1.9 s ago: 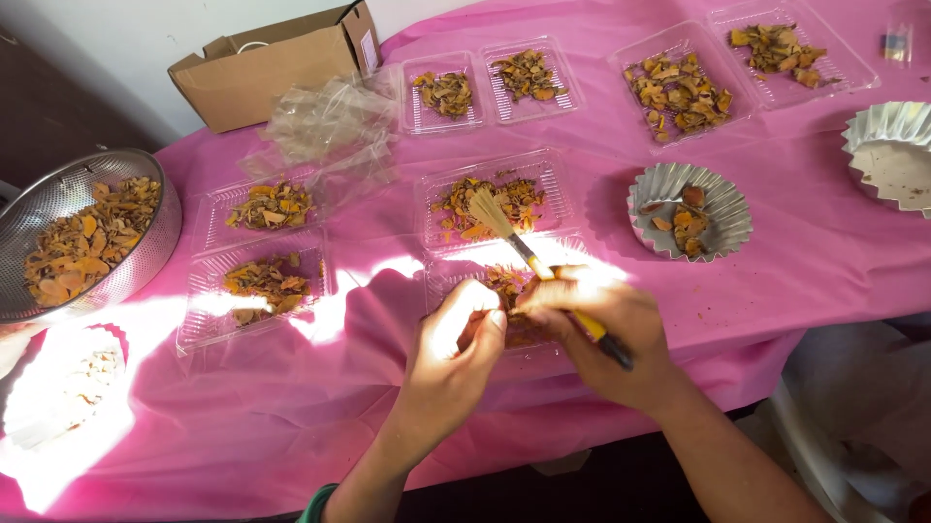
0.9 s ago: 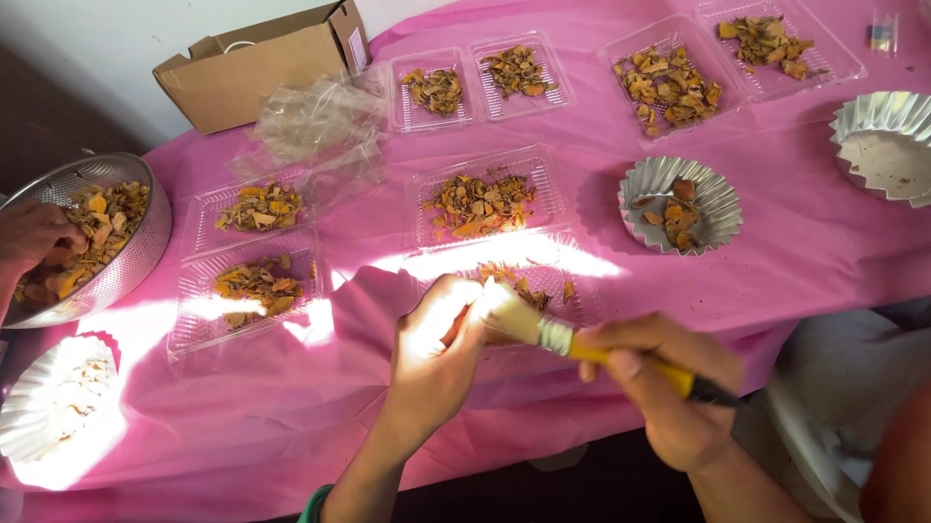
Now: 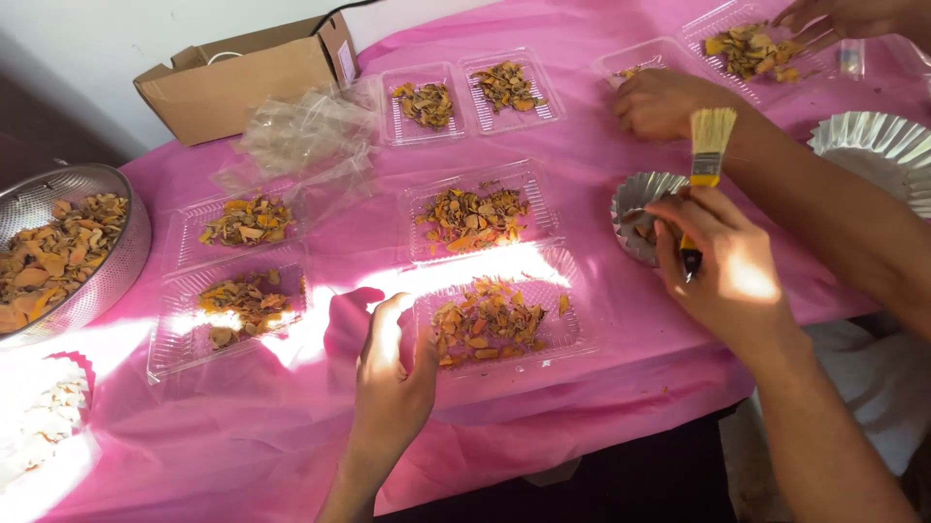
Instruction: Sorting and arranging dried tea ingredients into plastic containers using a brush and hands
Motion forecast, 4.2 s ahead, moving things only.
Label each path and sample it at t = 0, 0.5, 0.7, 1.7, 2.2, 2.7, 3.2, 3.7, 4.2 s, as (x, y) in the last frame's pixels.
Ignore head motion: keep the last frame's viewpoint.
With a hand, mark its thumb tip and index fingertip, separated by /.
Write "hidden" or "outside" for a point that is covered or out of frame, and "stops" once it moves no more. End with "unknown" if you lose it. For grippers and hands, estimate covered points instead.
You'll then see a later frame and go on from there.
yellow-handled paintbrush: (703, 189) (502, 251) (504, 255) (560, 248) (560, 241) (544, 255) (542, 275) (578, 351) (578, 290)
small dried root piece: hidden hidden hidden hidden (512, 293) (499, 304) (496, 309) (480, 295) (482, 290)
left hand: (425, 330)/(416, 300) (424, 331)/(426, 302) (427, 332)/(432, 307) (489, 315)/(496, 325) (497, 308)/(501, 326) (480, 309)/(494, 308) (490, 324)/(466, 343) (478, 309)/(473, 316) (471, 312)/(481, 314)
right hand: (665, 225)/(649, 209) (503, 310)/(491, 294) (505, 310)/(489, 306) (520, 323)/(509, 272) (526, 290)/(527, 288) (516, 310)/(509, 307) (523, 317)/(499, 307) (631, 364)/(563, 350) (571, 307)/(554, 299)

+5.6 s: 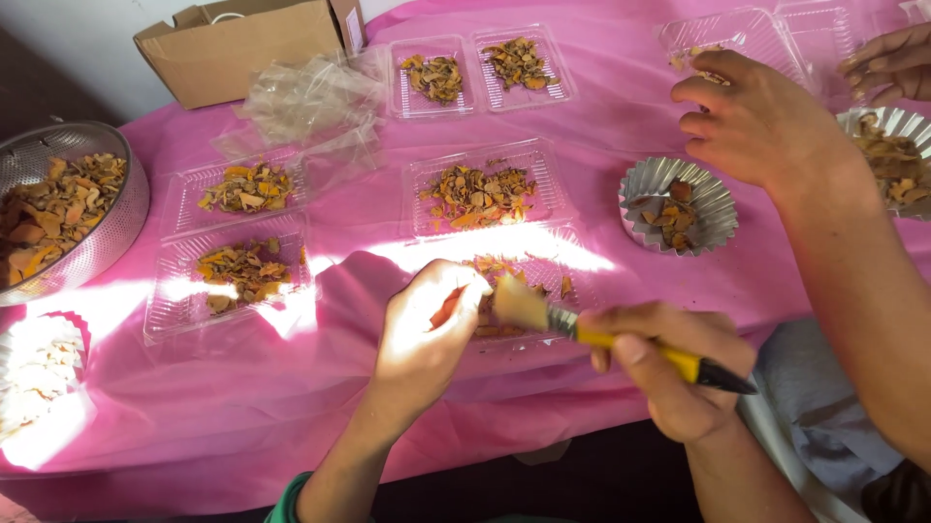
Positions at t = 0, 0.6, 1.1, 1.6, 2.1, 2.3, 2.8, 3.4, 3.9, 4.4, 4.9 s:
yellow-handled paintbrush: (611, 336) (525, 303) (602, 268) (662, 188) (489, 239) (534, 223) (512, 245) (597, 237) (607, 313) (648, 243) (561, 234)
small dried root piece: (486, 289) (492, 318) hidden hidden hidden hidden hidden hidden hidden hidden hidden
small dried root piece: hidden hidden hidden hidden hidden hidden hidden (523, 254) (508, 267) (516, 255) (513, 261)
left hand: (474, 292)/(481, 300) (485, 311)/(484, 336) (477, 316)/(484, 333) (421, 306)/(432, 301) (417, 300)/(426, 285) (420, 301)/(433, 289) (427, 299)/(438, 312) (515, 262)/(523, 272) (507, 285)/(517, 274) (505, 261)/(510, 275) (493, 274)/(495, 272)
right hand: (625, 337)/(598, 313) (516, 335)/(502, 319) (583, 295)/(589, 283) (646, 232)/(632, 210) (483, 306)/(452, 272) (512, 295)/(492, 268) (488, 308)/(487, 316) (550, 258)/(533, 257) (639, 334)/(607, 290) (654, 284)/(618, 263) (547, 265)/(529, 259)

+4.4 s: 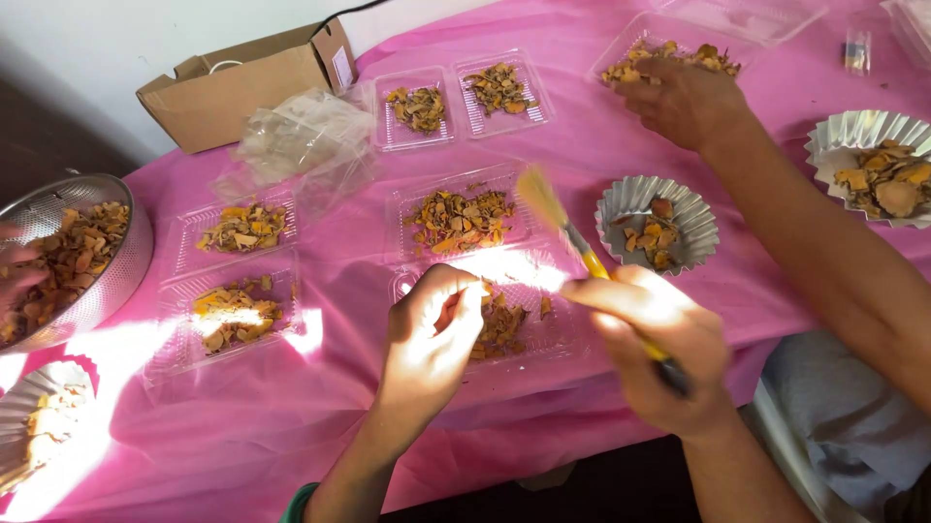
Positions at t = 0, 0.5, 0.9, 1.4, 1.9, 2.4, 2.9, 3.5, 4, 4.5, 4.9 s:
yellow-handled paintbrush: (601, 276) (517, 270) (509, 283) (555, 343) (561, 271) (688, 200) (609, 214) (539, 243) (538, 270) (520, 302) (564, 297)
small dried root piece: (484, 288) (476, 296) (477, 294) (463, 293) (470, 285) (621, 221) hidden hidden hidden hidden hidden
small dried root piece: hidden hidden hidden hidden hidden hidden hidden hidden (482, 289) (470, 290) (466, 301)
left hand: (474, 294)/(478, 308) (460, 308)/(462, 306) (469, 307)/(488, 319) (457, 303)/(442, 318) (457, 309)/(458, 311) (448, 302)/(449, 296) (398, 332)/(407, 322) (403, 335)/(418, 351) (429, 328)/(434, 322) (460, 297)/(478, 293) (449, 310)/(439, 330)
right hand: (607, 319)/(574, 296) (505, 301)/(488, 295) (494, 301)/(482, 291) (539, 342)/(519, 318) (554, 291)/(522, 283) (639, 223)/(654, 221) (597, 240)/(577, 231) (569, 301)/(530, 280) (500, 292)/(497, 292) (480, 318)/(480, 302) (554, 326)/(521, 310)

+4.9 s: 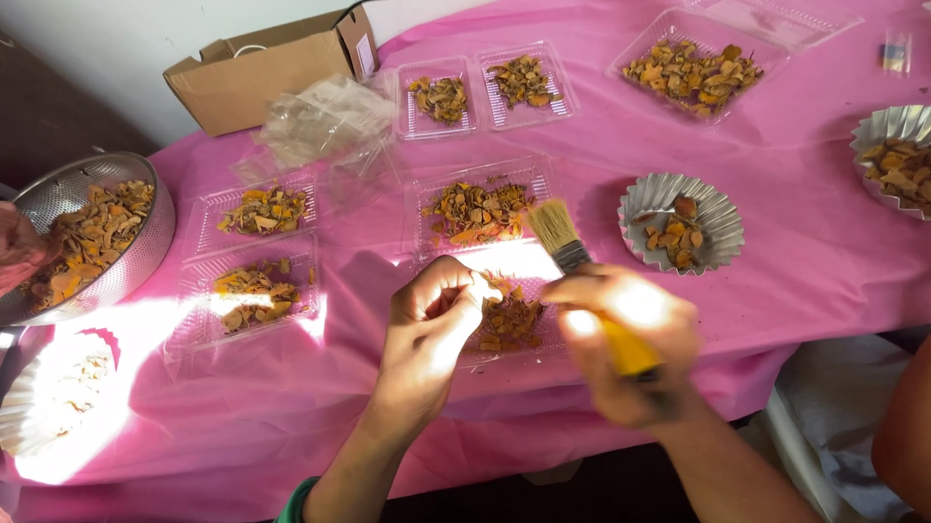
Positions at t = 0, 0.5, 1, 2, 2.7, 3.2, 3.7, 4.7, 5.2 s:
yellow-handled paintbrush: (594, 291) (620, 331) (556, 292) (606, 292) (587, 339) (616, 269) (685, 219) (564, 282) (499, 289)
left hand: (474, 300)/(464, 319) (477, 299)/(473, 316) (482, 299)/(487, 316) (485, 292)/(465, 323) (477, 298)/(479, 308) (481, 285)/(467, 316) (475, 298)/(471, 272) (468, 310)/(446, 322) (460, 325)/(454, 327)
right hand: (583, 319)/(548, 303) (617, 345)/(591, 355) (520, 316)/(496, 288) (583, 286)/(555, 268) (602, 341)/(562, 335) (619, 259)/(577, 250) (645, 214)/(631, 221) (534, 309)/(523, 292) (509, 327)/(482, 318)

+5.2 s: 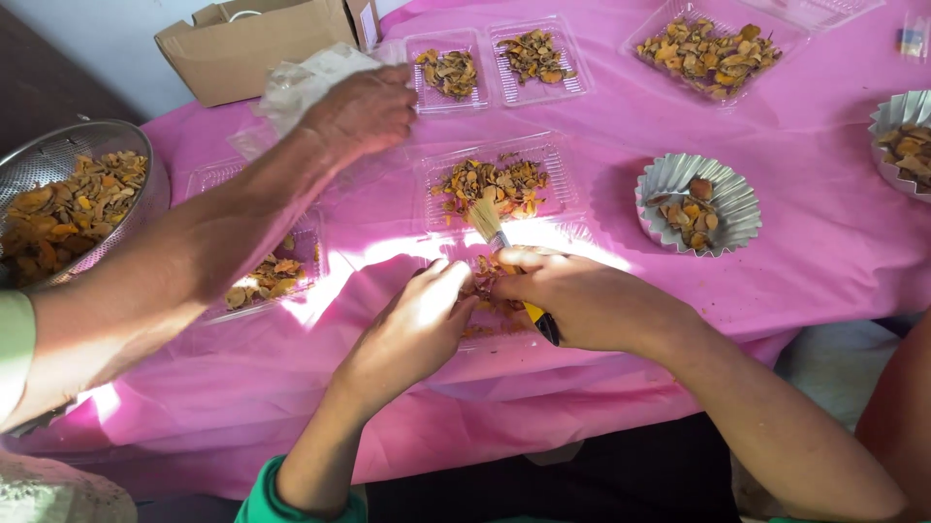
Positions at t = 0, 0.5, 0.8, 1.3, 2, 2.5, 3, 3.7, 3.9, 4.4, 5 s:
yellow-handled paintbrush: (512, 267) (561, 244) (566, 246) (619, 326) (565, 274) (575, 263) (564, 272) (606, 347) (633, 320) (724, 223) (555, 257)
small dried root piece: hidden (503, 261) (515, 262) (504, 255) (507, 274) (523, 271) (518, 267) (505, 276) (513, 271) hidden hidden
left hand: (471, 304)/(464, 305) (499, 276)/(502, 287) (510, 276)/(517, 293) (509, 260)/(498, 283) (499, 281)/(500, 295) (507, 283)/(520, 277) (513, 284)/(511, 294) (499, 285)/(506, 275) (496, 291)/(513, 288) (469, 295)/(471, 276) (440, 299)/(439, 265)
right hand: (523, 306)/(494, 297) (529, 291)/(521, 262) (538, 290)/(537, 266) (614, 312)/(575, 298) (529, 291)/(518, 275) (532, 270)/(527, 273) (534, 272)/(529, 276) (588, 343)/(573, 322) (620, 309)/(590, 289) (691, 220)/(673, 220) (587, 329)/(502, 279)

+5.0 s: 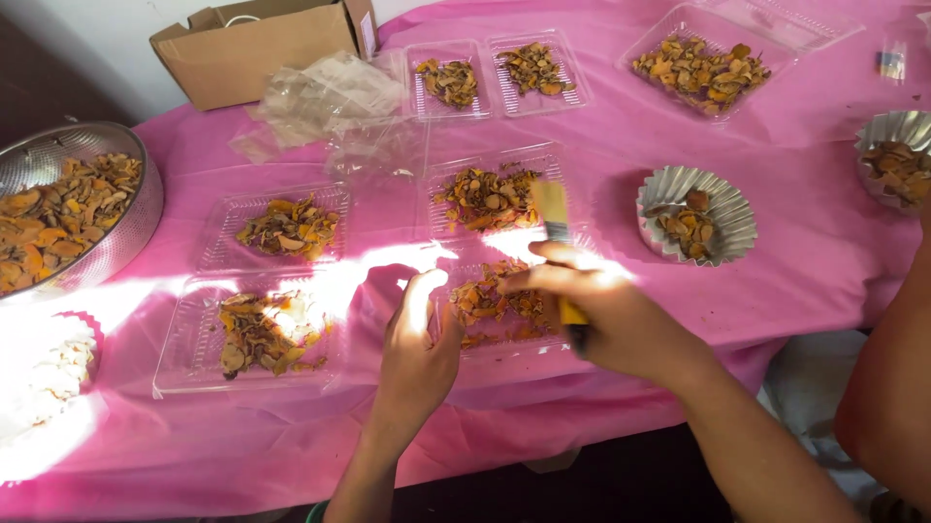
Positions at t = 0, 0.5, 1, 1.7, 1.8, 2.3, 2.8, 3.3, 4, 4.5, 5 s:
yellow-handled paintbrush: (563, 264) (532, 263) (596, 282) (632, 355) (635, 341) (639, 314) (595, 295) (589, 293) (633, 369) (596, 330) (773, 209)
small dried root piece: hidden hidden (515, 292) (522, 288) (528, 290) (528, 298) (539, 315) (534, 312) (510, 299) (546, 334) (710, 213)
left hand: (449, 305)/(445, 272) (456, 310)/(462, 291) (508, 300)/(505, 323) (521, 293)/(558, 313) (519, 299)/(525, 323) (508, 299)/(517, 323) (519, 319)/(520, 320) (530, 325)/(522, 342) (506, 309)/(488, 333) (538, 351)/(540, 358) (432, 313)/(438, 300)
right hand: (593, 336)/(510, 286) (505, 321)/(500, 308) (535, 314)/(534, 290) (679, 358)/(605, 319) (663, 324)/(609, 317) (616, 323)/(587, 302) (556, 310)/(558, 307) (545, 315)/(545, 316) (636, 380)/(607, 343) (558, 346)/(559, 342) (718, 213)/(731, 221)

